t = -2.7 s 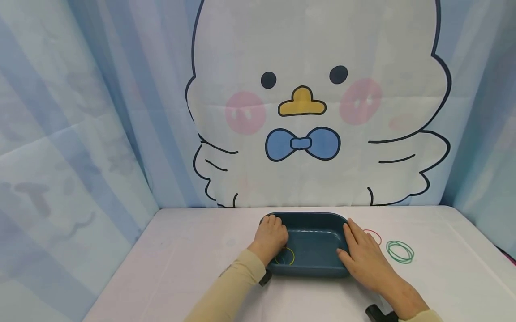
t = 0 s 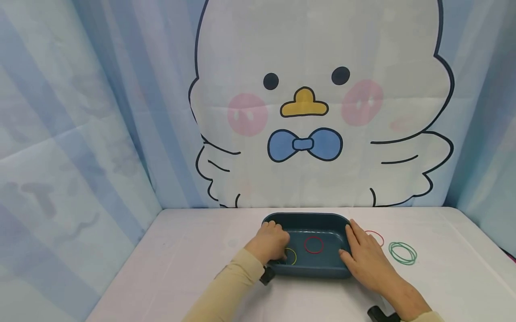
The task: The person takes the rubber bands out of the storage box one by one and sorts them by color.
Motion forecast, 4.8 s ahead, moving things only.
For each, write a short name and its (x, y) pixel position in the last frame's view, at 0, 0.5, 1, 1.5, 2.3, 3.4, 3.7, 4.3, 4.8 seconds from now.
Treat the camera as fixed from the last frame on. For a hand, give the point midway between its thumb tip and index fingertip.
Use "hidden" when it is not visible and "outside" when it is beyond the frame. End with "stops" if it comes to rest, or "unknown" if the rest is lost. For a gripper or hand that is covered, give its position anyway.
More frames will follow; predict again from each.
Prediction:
left hand: (285, 253) (282, 252) (284, 249) (294, 226) (288, 224) (280, 232) stops

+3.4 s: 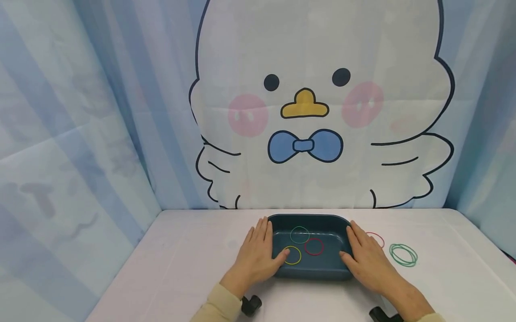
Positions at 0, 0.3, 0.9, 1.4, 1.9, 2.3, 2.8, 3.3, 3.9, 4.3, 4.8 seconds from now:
red rubber band: (314, 246) (314, 246) (314, 246) (314, 246) (314, 246) (314, 246) (314, 246) (312, 246) (314, 245) (319, 239) (329, 228)
right hand: (343, 239) (342, 237) (334, 232) (331, 234) (325, 233) (321, 237) (321, 241) (322, 240) (324, 233) (327, 227) (337, 223)

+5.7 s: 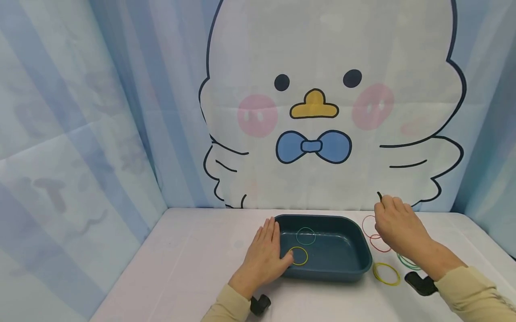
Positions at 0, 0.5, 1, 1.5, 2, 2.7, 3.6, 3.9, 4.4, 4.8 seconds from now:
red rubber band: (372, 227) (380, 237) (378, 240) stops
right hand: (381, 222) (388, 231) (384, 233) (386, 230) (380, 225) (361, 221) (332, 224) (323, 228) (313, 237) (310, 243)

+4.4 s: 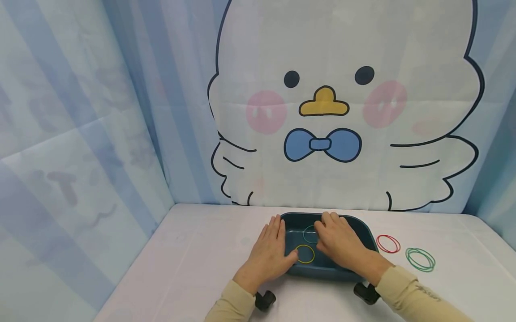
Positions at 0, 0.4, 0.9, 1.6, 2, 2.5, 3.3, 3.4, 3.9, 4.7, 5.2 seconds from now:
yellow rubber band: (305, 254) (305, 254) (305, 254) (303, 254) (305, 255) (310, 253) (325, 240) (328, 239) (344, 233) (375, 232) (390, 244)
right hand: (321, 237) (317, 242) (316, 245) (315, 250) (316, 246) (318, 238) (330, 228) (333, 226) (350, 222) (380, 221) (395, 231)

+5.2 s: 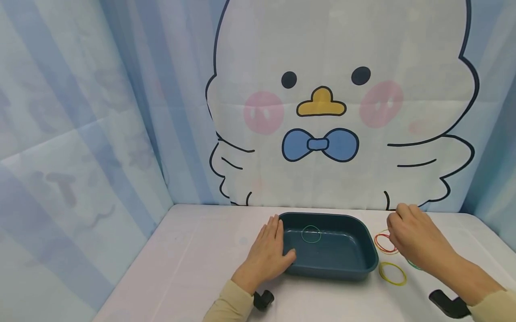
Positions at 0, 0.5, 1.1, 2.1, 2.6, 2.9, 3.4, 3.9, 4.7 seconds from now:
yellow rubber band: (386, 242) (396, 274) (394, 271) (387, 270) stops
right hand: (392, 230) (397, 251) (392, 253) (376, 230) (351, 224) (339, 225) (326, 231) (318, 236) (319, 238)

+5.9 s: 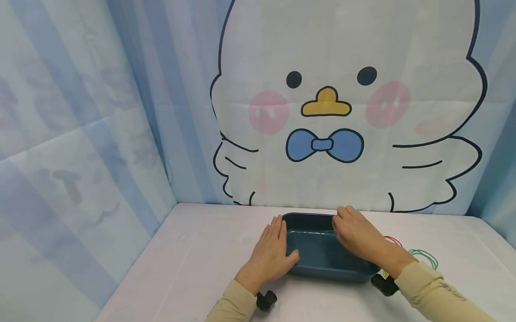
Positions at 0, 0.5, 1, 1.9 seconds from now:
green rubber band: (331, 233) (346, 230) (364, 225) hidden
right hand: (337, 229) (352, 226) (372, 222) unknown

